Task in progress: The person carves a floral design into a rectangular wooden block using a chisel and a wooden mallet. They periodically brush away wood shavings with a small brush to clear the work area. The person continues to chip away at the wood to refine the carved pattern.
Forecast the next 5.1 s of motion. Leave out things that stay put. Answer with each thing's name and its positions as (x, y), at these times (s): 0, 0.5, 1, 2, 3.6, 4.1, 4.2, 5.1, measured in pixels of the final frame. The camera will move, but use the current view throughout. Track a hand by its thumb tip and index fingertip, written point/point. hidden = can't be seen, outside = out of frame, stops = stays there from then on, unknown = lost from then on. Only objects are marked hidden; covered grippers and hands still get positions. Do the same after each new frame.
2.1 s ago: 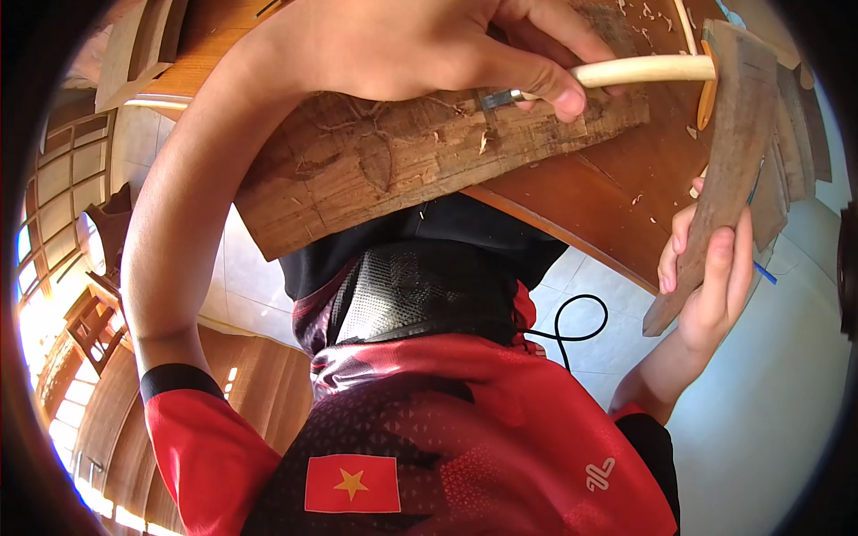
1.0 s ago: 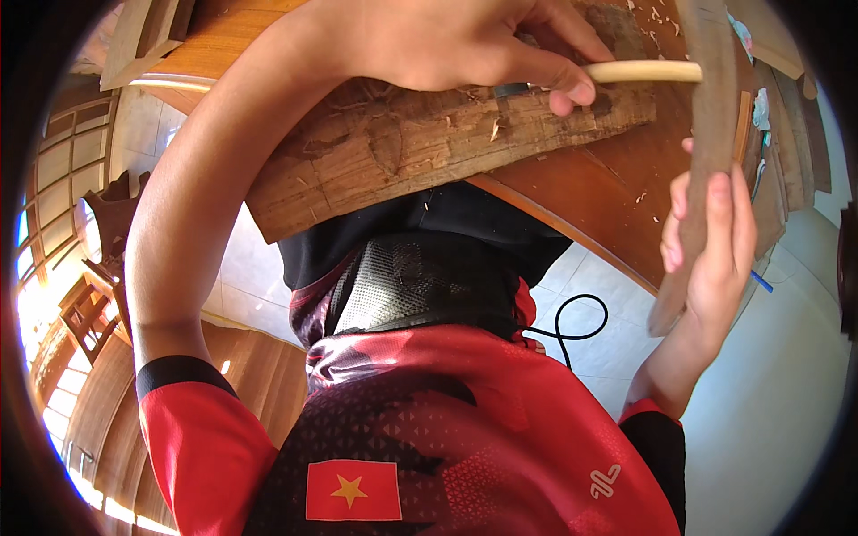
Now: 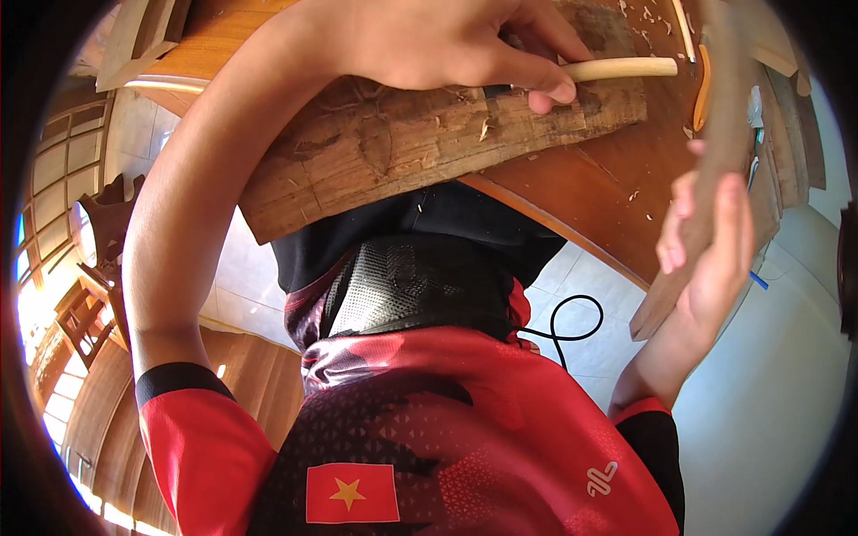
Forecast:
chisel with pale wooden handle: (583, 71) (580, 77) outside outside (617, 46) (619, 50) (618, 47) (619, 58)
flat wooden mallet stick: (717, 167) (737, 180) (626, 93) (739, 118) (759, 145) (752, 149) (758, 162) (710, 194)
left hand: (573, 92)/(597, 82) (569, 95)/(584, 81) outside (535, 45)/(533, 23) (578, 62)/(609, 38) (585, 64)/(611, 40) (579, 63)/(603, 45) (597, 76)/(604, 52)
right hand: (735, 173)/(690, 136) (761, 176)/(716, 131) (570, 137)/(601, 94) (684, 93)/(706, 92) (769, 192)/(714, 152) (761, 170)/(730, 125) (759, 198)/(719, 142) (727, 211)/(675, 173)

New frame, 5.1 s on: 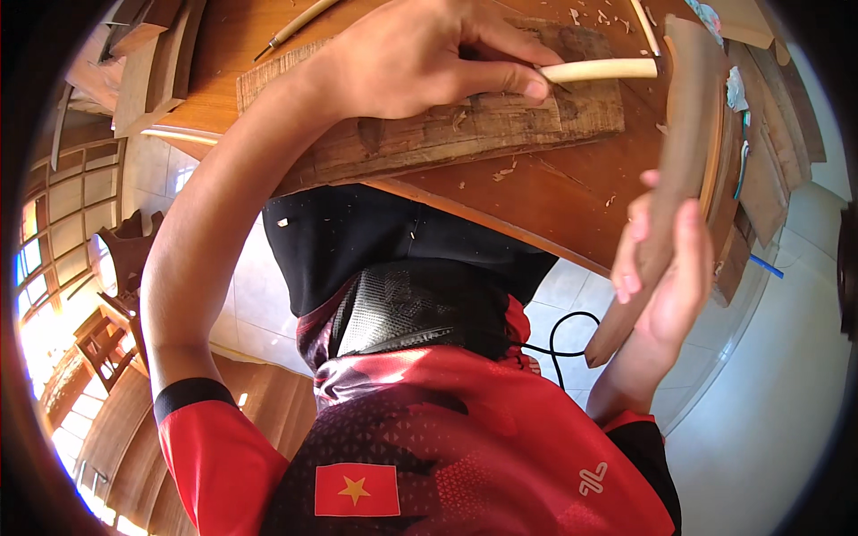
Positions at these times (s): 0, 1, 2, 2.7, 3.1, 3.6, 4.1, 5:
chisel with pale wooden handle: (563, 72) (558, 75) (532, 50) (368, 14) (298, 24) (311, 31) (312, 30) (525, 30)
flat wooden mallet stick: (680, 188) (696, 185) (643, 166) (597, 109) (551, 86) (511, 88) (492, 83) (701, 114)
left hand: (540, 94)/(552, 69) (534, 94)/(541, 66) (517, 75)/(516, 57) (374, 10)/(378, 0) (316, 39)/(323, 32) (324, 43)/(329, 36) (326, 48)/(333, 40) (494, 67)/(499, 45)
right hand: (698, 201)/(643, 173) (693, 184)/(646, 158) (675, 140)/(619, 132) (559, 105)/(551, 62) (505, 110)/(517, 74) (464, 111)/(486, 59) (447, 110)/(485, 68) (655, 100)/(663, 89)

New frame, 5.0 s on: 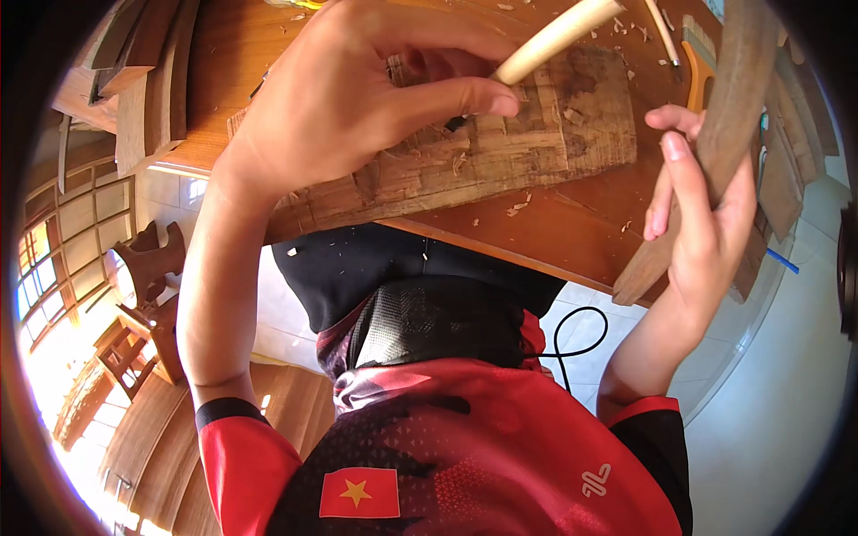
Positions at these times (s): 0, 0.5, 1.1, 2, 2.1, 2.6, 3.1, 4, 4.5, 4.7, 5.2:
chisel with pale wooden handle: (530, 56) (551, 79) (568, 80) (560, 83) (557, 82) (546, 80) (539, 82) (538, 79) (532, 78) (511, 42) (517, 47)
flat wooden mallet stick: (721, 147) (714, 159) (704, 177) (723, 213) (666, 193) (659, 188) (658, 188) (707, 180) (678, 168) (668, 151) (665, 153)
left hand: (497, 104)/(502, 74) (494, 111)/(519, 75) (527, 123)/(552, 74) (548, 123)/(554, 82) (542, 121)/(546, 83) (533, 114)/(537, 75) (526, 107)/(537, 72) (513, 101)/(529, 78) (510, 108)/(520, 76) (501, 81)/(506, 61) (499, 89)/(510, 54)
right hand: (673, 133)/(682, 114) (690, 159)/(678, 125) (739, 243)/(701, 159) (726, 216)/(686, 158) (702, 215)/(664, 160) (700, 208)/(655, 159) (687, 204)/(644, 158) (710, 167)/(663, 127) (697, 151)/(646, 114) (692, 152)/(645, 113) (688, 169)/(642, 126)

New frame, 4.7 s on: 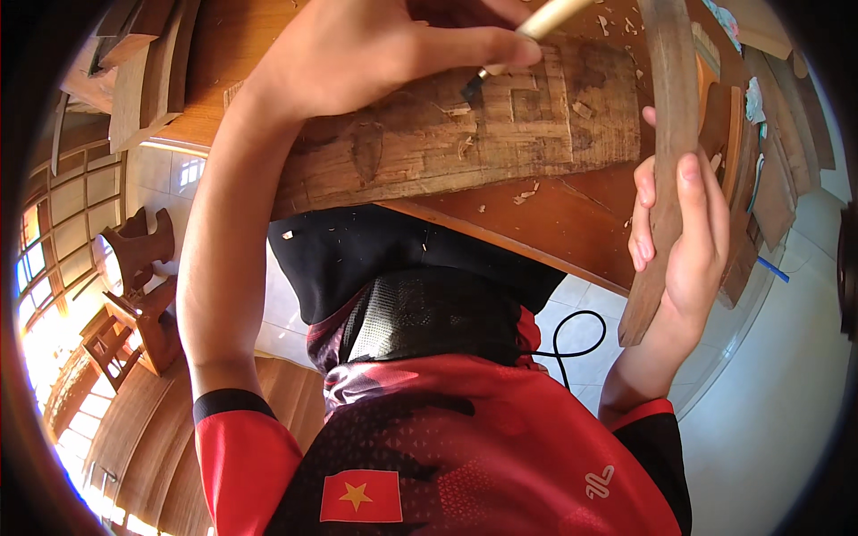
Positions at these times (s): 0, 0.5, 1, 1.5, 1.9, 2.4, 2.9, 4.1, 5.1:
chisel with pale wooden handle: (531, 29) (537, 35) (563, 46) (559, 55) (558, 72) (559, 76) (554, 78) (546, 74) (352, 13)
flat wooden mallet stick: (674, 147) (672, 149) (707, 156) (706, 152) (702, 172) (714, 185) (721, 197) (715, 180) (529, 113)
left hand: (520, 65)/(523, 48) (518, 73)/(528, 41) (535, 73)/(533, 39) (555, 76)/(556, 44) (541, 89)/(557, 60) (532, 92)/(551, 65) (523, 92)/(539, 62) (507, 96)/(524, 68) (373, 42)/(378, 47)
right hand: (699, 149)/(652, 111) (696, 165)/(649, 122) (731, 154)/(676, 105) (730, 148)/(676, 106) (719, 157)/(663, 118) (728, 176)/(674, 133) (725, 182)/(672, 140) (718, 159)/(660, 126) (482, 132)/(506, 98)

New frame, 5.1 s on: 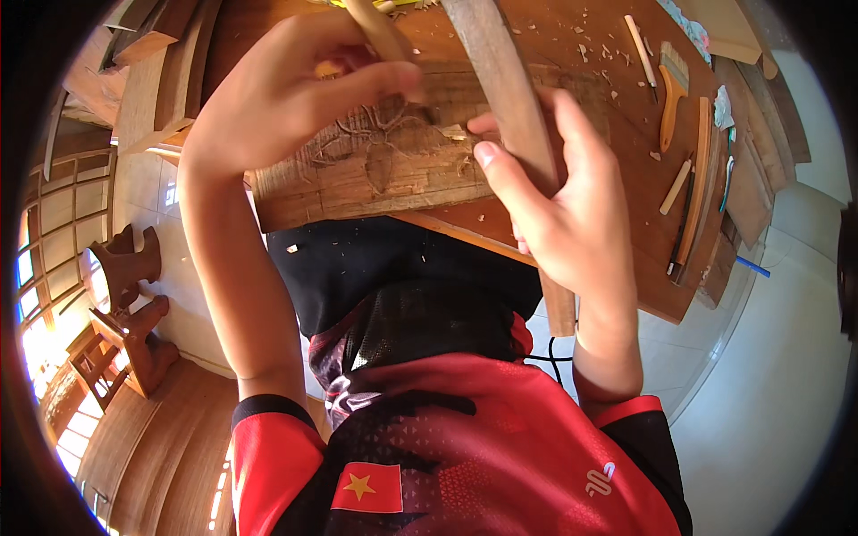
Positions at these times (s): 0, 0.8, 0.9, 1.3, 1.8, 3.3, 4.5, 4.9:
chisel with pale wooden handle: (382, 40) (314, 62) (316, 61) (323, 49) (321, 57) (331, 62) (325, 60) (321, 60)
flat wooden mallet stick: (526, 134) (506, 107) (528, 97) (622, 106) (512, 115) (500, 111) (526, 107) (481, 104)
left hand: (401, 68)/(400, 73) (342, 82)/(347, 85) (343, 83)/(348, 85) (348, 71)/(352, 73) stops
right hand: (488, 150)/(506, 122) (465, 142)/(498, 106) (495, 125)/(526, 97) (572, 120)/(593, 99) (470, 135)/(505, 109) (453, 155)/(493, 122) (472, 144)/(508, 116) (455, 147)/(488, 116)

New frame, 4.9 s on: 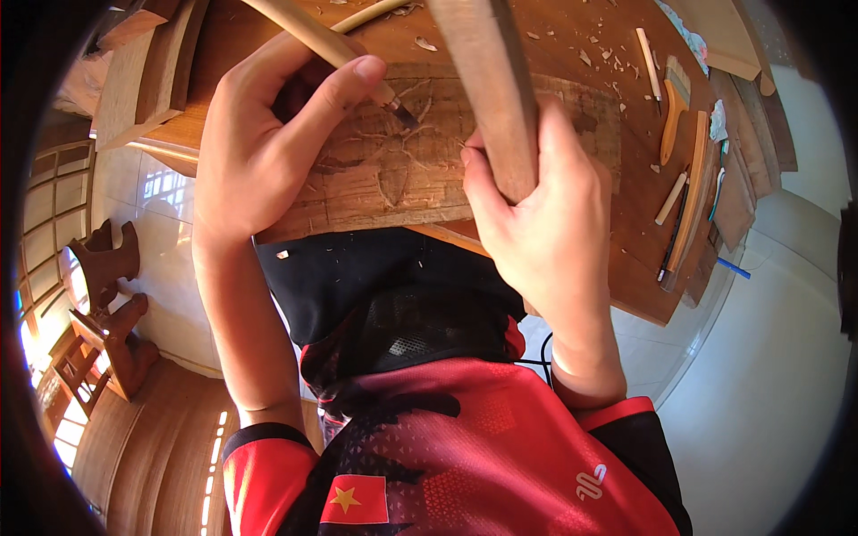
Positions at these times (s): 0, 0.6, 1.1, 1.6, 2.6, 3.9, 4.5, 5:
chisel with pale wooden handle: (335, 51) (339, 46) (335, 46) (340, 51) hidden (348, 56) (341, 54) (354, 55)
flat wooden mallet stick: (504, 114) (665, 97) (535, 106) (520, 104) (438, 104) (641, 87) (587, 102) (621, 92)
left hand: (373, 68)/(363, 74) (372, 69)/(363, 80) (367, 68)/(360, 84) (362, 69)/(358, 77) (311, 92)/(330, 76) (375, 86)/(364, 95) (381, 79)/(360, 91) (381, 79)/(369, 86)
right hand: (472, 156)/(511, 128) (591, 104)/(611, 97) (494, 151)/(519, 115) (494, 145)/(509, 105) (489, 157)/(494, 106) (572, 86)/(591, 74) (508, 142)/(533, 88) (540, 108)/(569, 86)

